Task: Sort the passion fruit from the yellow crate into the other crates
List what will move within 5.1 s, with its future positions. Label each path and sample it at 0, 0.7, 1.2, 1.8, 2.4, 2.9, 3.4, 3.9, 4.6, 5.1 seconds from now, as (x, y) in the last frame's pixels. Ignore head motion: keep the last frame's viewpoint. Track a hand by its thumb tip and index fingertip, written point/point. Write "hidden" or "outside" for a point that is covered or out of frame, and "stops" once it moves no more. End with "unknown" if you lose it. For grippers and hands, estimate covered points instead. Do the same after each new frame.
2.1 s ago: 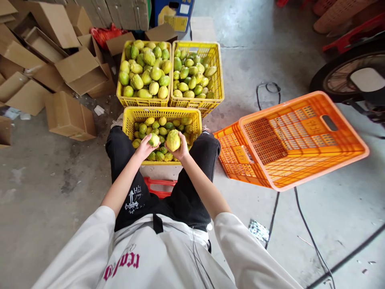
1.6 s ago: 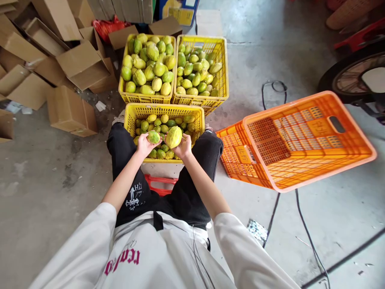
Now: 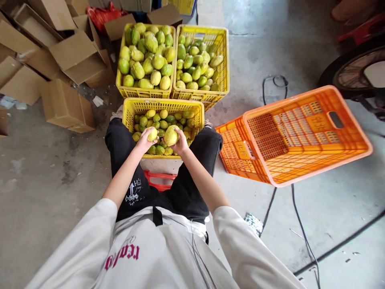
left hand: (155, 126)/(153, 129) (155, 128)/(156, 127) (149, 128)/(156, 124) (149, 125)/(153, 126) (144, 122)/(147, 124) (143, 125)/(149, 119) (150, 123)/(152, 126) (149, 128)/(155, 123) (151, 128)/(152, 127) (153, 125)/(153, 128)
right hand: (173, 126)/(172, 129) (173, 125)/(171, 127) (180, 126)/(174, 124) (177, 124)/(173, 126) (181, 123)/(177, 124) (182, 123)/(173, 124) (180, 124)/(175, 125) (179, 128)/(173, 124) (180, 125)/(173, 125) (179, 124)/(176, 125)

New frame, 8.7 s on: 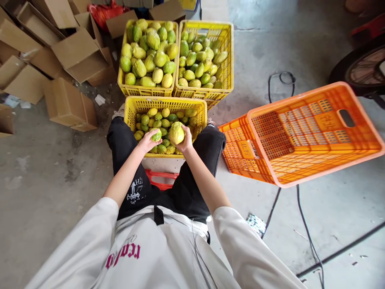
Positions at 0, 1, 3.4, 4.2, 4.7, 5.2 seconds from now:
large bumpy yellow fruit: (177, 133) (171, 130) (170, 135) (171, 136) (173, 137) (173, 141)
left hand: (158, 129)/(156, 130) (158, 126)/(153, 129) (157, 126)/(157, 128) (164, 132)/(158, 131) stops
right hand: (181, 124)/(178, 124) (175, 124)/(176, 123) (169, 126)/(167, 128) (175, 122)/(166, 127) (177, 122)/(172, 131) (175, 125)/(170, 132)

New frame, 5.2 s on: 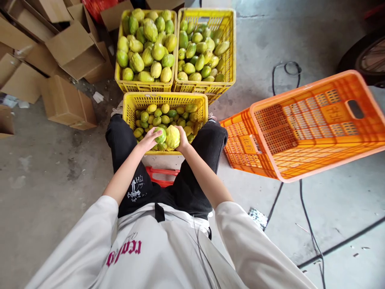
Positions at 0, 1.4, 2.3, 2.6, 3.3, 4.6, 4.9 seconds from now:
left hand: (164, 130)/(158, 130) (156, 123)/(158, 127) (164, 125)/(159, 129) (165, 127)/(162, 129) (154, 124)/(163, 125) (154, 127)/(158, 125) (157, 131)/(157, 129)

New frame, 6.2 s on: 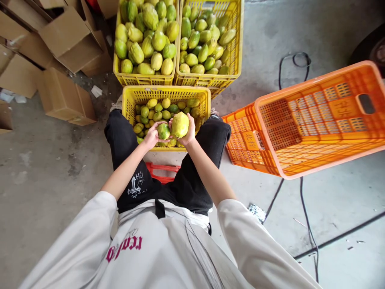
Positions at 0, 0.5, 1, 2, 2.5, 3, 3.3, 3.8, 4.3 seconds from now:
small yellow-green fruit: (164, 132) (160, 133) (159, 135) (154, 127) (157, 127) (157, 125) (157, 122) stops
large bumpy yellow fruit: (180, 125) (175, 128) (173, 130) (175, 124) (177, 123) (176, 126) (177, 124) (171, 129) (173, 125)
left hand: (161, 132)/(165, 119) (159, 129)/(163, 120) (156, 127)/(159, 126) (154, 114)/(155, 120) (160, 117)/(157, 121) (154, 114)/(157, 118) (155, 117)/(155, 116) (162, 119)/(157, 118) (150, 114)/(154, 116)
right hand: (187, 108)/(176, 115) (179, 111)/(170, 117) (176, 114)/(166, 119) (183, 113)/(171, 114) (183, 113)/(171, 114) (180, 114)/(173, 116) (184, 114)/(175, 113) (173, 116)/(169, 118) (181, 113)/(171, 115)

